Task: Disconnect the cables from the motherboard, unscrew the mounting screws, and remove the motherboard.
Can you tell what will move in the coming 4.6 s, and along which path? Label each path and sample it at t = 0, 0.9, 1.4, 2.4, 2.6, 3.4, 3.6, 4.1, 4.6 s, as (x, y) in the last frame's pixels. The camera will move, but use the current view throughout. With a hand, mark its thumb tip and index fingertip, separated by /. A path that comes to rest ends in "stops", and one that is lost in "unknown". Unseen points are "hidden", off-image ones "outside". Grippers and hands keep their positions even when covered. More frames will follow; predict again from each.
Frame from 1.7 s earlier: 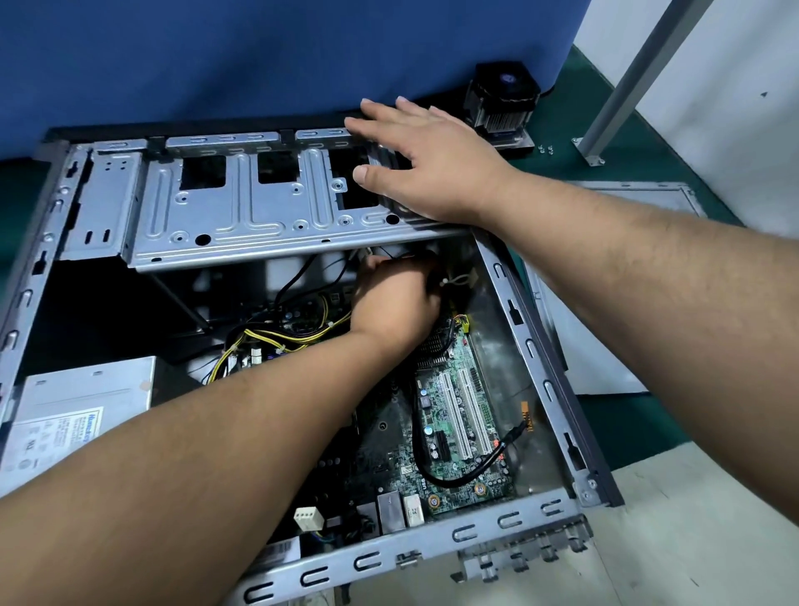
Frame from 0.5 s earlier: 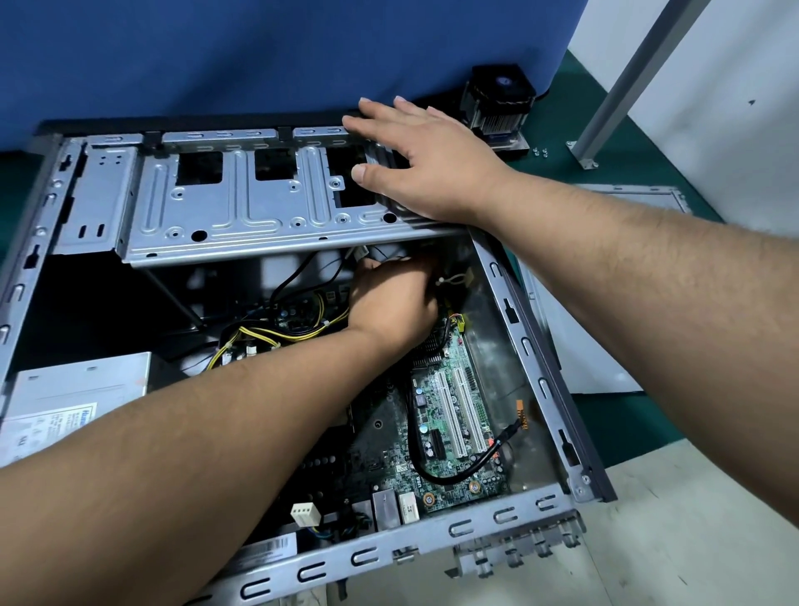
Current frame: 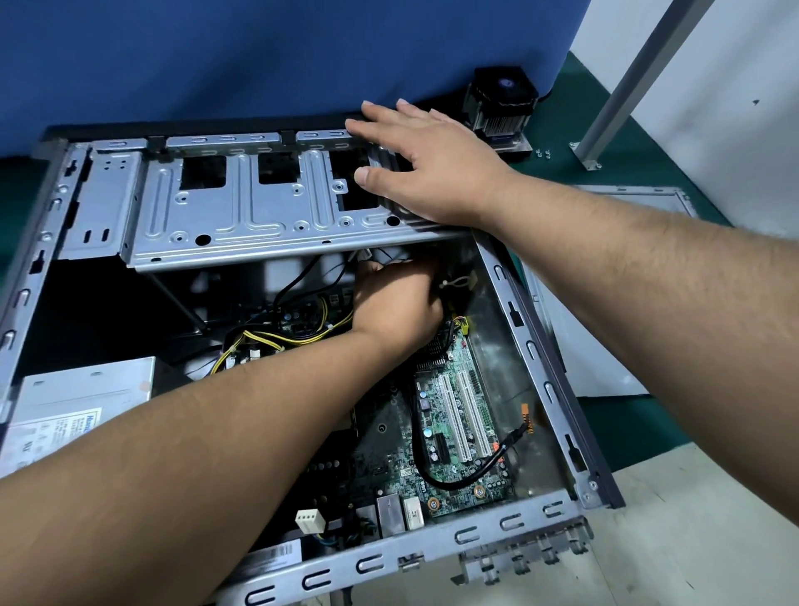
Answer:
yellow and black power cable bundle with white connectors: (286, 340) (286, 340) (286, 340) (264, 348) (247, 345) (256, 337) (257, 336) (254, 338) (248, 339)
left hand: (434, 293)/(433, 274) (422, 317)/(426, 296) (137, 302)/(156, 249) (126, 296)/(162, 226) (126, 297)/(157, 226) (122, 298)/(160, 223) (124, 297)/(162, 222) (120, 299)/(163, 224) (116, 302)/(165, 227)
right hand: (359, 168)/(350, 119) (361, 170)/(350, 117) (363, 175)/(349, 122) (276, 325)/(280, 326) (279, 314)/(267, 307) (270, 319)/(256, 310) (268, 317)/(260, 310) (266, 321)/(260, 315) (258, 316)/(254, 318)

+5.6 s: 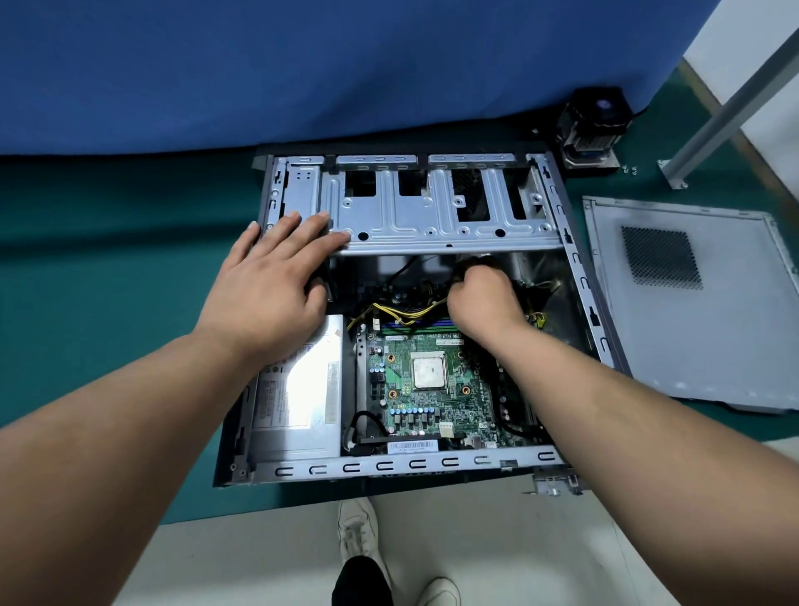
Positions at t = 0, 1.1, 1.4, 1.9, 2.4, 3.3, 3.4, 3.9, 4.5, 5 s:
yellow and black power cable bundle with white connectors: (402, 314) (404, 316) (402, 316) (402, 316) (402, 315) (401, 316) (400, 315) (402, 314) (418, 308) (409, 307)
left hand: (315, 280)/(341, 229) (318, 275)/(343, 225) (316, 274)/(343, 223) (317, 274)/(343, 224) (316, 275)/(344, 226) (313, 274)/(341, 224) (314, 273)/(343, 223) (316, 276)/(343, 225) (410, 322)/(431, 299) (440, 380)/(465, 349)
right hand: (462, 291)/(459, 299) (437, 288)/(431, 275) (439, 288)/(421, 270) (443, 294)/(420, 275) (439, 294)/(421, 276) (440, 294)/(425, 277) (440, 293)/(430, 280) (447, 290)/(440, 287) (470, 291)/(457, 277) (468, 286)/(448, 270)

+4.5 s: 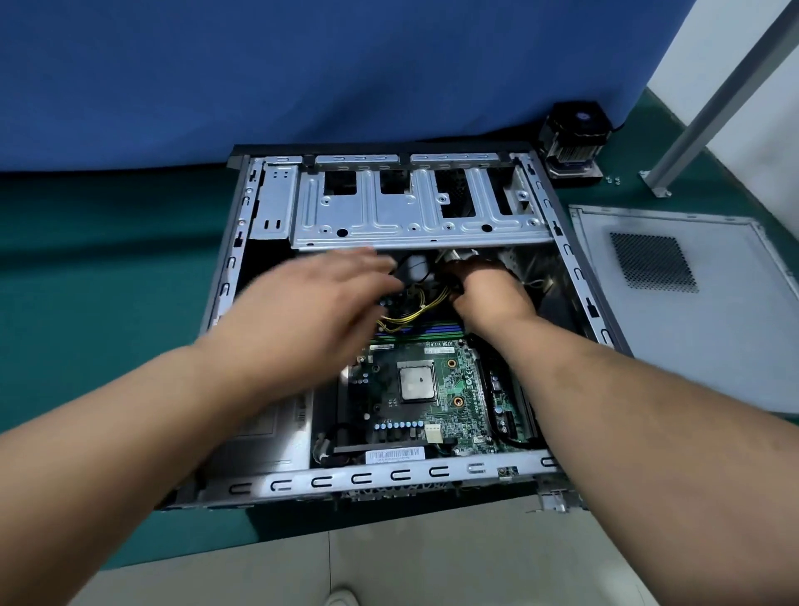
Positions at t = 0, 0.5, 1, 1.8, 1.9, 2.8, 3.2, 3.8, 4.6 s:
yellow and black power cable bundle with white connectors: (406, 317) (397, 316) (396, 316) (396, 311) (396, 312) (397, 311) (416, 312) (358, 280) (280, 294)
left hand: (393, 315)/(415, 293) (430, 389)/(456, 356) (426, 392)/(451, 357) (428, 390)/(452, 357) (425, 391)/(453, 357) (425, 395)/(447, 372) (384, 319)/(393, 305) (361, 277)/(325, 303) (274, 301)/(269, 311)
right hand: (460, 296)/(446, 283) (457, 291)/(436, 276) (459, 294)/(439, 280) (462, 299)/(452, 289) (458, 306)/(451, 291) (489, 315)/(531, 327) (494, 313)/(524, 331) (494, 315)/(527, 332) (409, 363)/(376, 334)

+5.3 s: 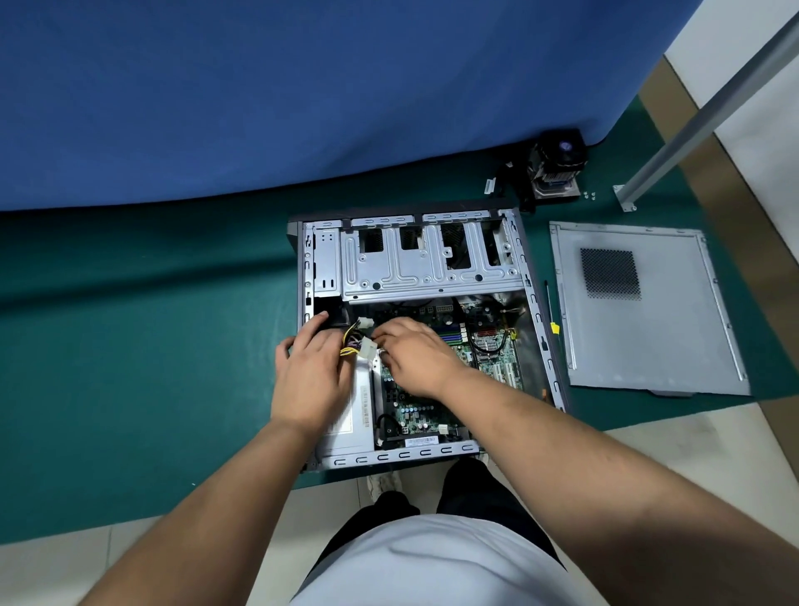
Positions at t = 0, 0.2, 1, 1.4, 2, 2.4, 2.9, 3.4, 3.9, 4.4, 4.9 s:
yellow and black power cable bundle with white connectors: (350, 342) (351, 345) (350, 338) (356, 339) (357, 334) (360, 335) (367, 313) (357, 292) stops
black drive power cable with white tag: (378, 346) (383, 349) (386, 348) (391, 350) (418, 334) (422, 292) (312, 248) (293, 253) (253, 274) (235, 270) (303, 286)
left hand: (344, 353)/(346, 344) (346, 355)/(349, 328) (343, 348)/(353, 350) (348, 349)/(349, 360) (347, 346)/(346, 357) (353, 351)/(348, 342) (354, 325)/(355, 334) (310, 300)/(288, 274) (233, 238)/(249, 240) (210, 244)/(213, 250) (302, 275)/(287, 265)
right hand: (390, 355)/(377, 340) (388, 354)/(376, 344) (381, 355)/(377, 356) (382, 369)/(373, 357) (433, 334)/(437, 329) (471, 279)/(464, 293) (334, 207)/(321, 223) (327, 215)/(300, 232) (401, 242)/(392, 207) (473, 289)/(486, 250) (470, 293)/(486, 253)

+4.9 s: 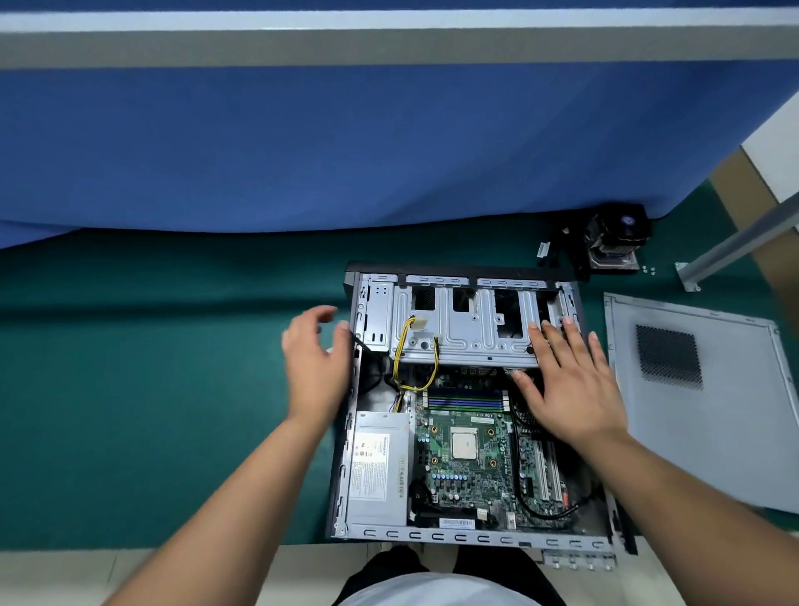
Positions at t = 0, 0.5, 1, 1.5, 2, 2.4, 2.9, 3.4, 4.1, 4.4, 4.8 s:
yellow and black power cable bundle with white connectors: (402, 345) (408, 330) (391, 321) (406, 317) (408, 318) (409, 315) (412, 317) (412, 319) (403, 321) stops
black drive power cable with white tag: (355, 339) (330, 331) stops
left hand: (356, 329)/(342, 315) (415, 378)/(397, 347) (395, 334)/(377, 342) (408, 334)/(402, 317) (384, 359)/(399, 334) (392, 368)/(405, 329) (386, 362)/(404, 331) (383, 355)/(409, 327) (430, 394)/(414, 354) (428, 391)/(422, 353) (424, 393)/(428, 353)
right hand: (521, 366)/(540, 324) (521, 366)/(541, 323) (521, 366)/(540, 324) (521, 367)/(541, 323) (521, 367)/(541, 323) (521, 367)/(541, 324) (520, 368)/(541, 324) (525, 374)/(539, 326) (547, 394)/(549, 350) (555, 395)/(549, 350) (551, 406)/(548, 377)

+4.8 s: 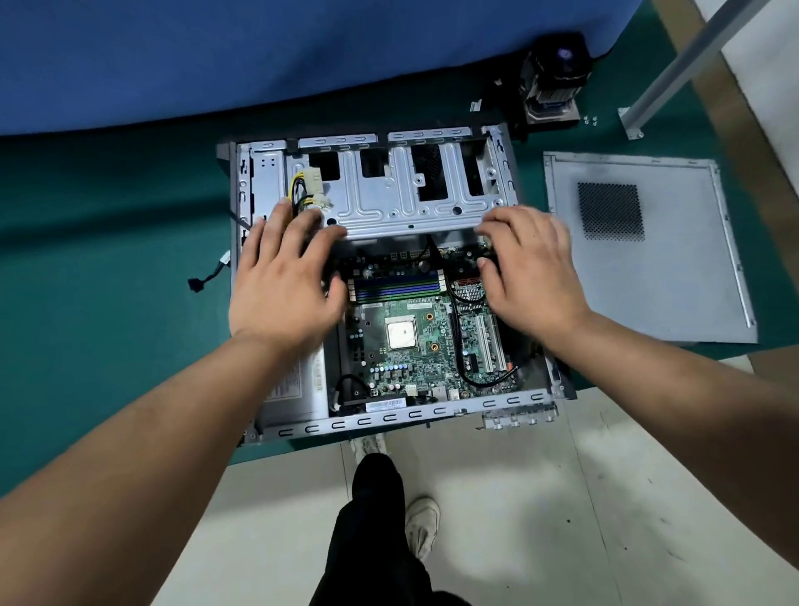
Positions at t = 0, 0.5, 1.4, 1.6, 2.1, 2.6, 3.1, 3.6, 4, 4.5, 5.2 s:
thin black cable with small green connector: hidden (431, 251) (429, 247) (427, 257) (485, 212) (481, 210) (472, 218) (473, 209) (479, 219) (468, 211) (476, 222)
right hand: (483, 268)/(478, 237) (461, 330)/(454, 302) (420, 296)/(418, 273) (462, 283)/(441, 257) (506, 216)/(500, 212) (491, 207)/(490, 208) (481, 209)/(483, 220) (459, 217)/(466, 197) (492, 226)/(490, 214) (481, 205)/(466, 207) (465, 333)/(457, 318)

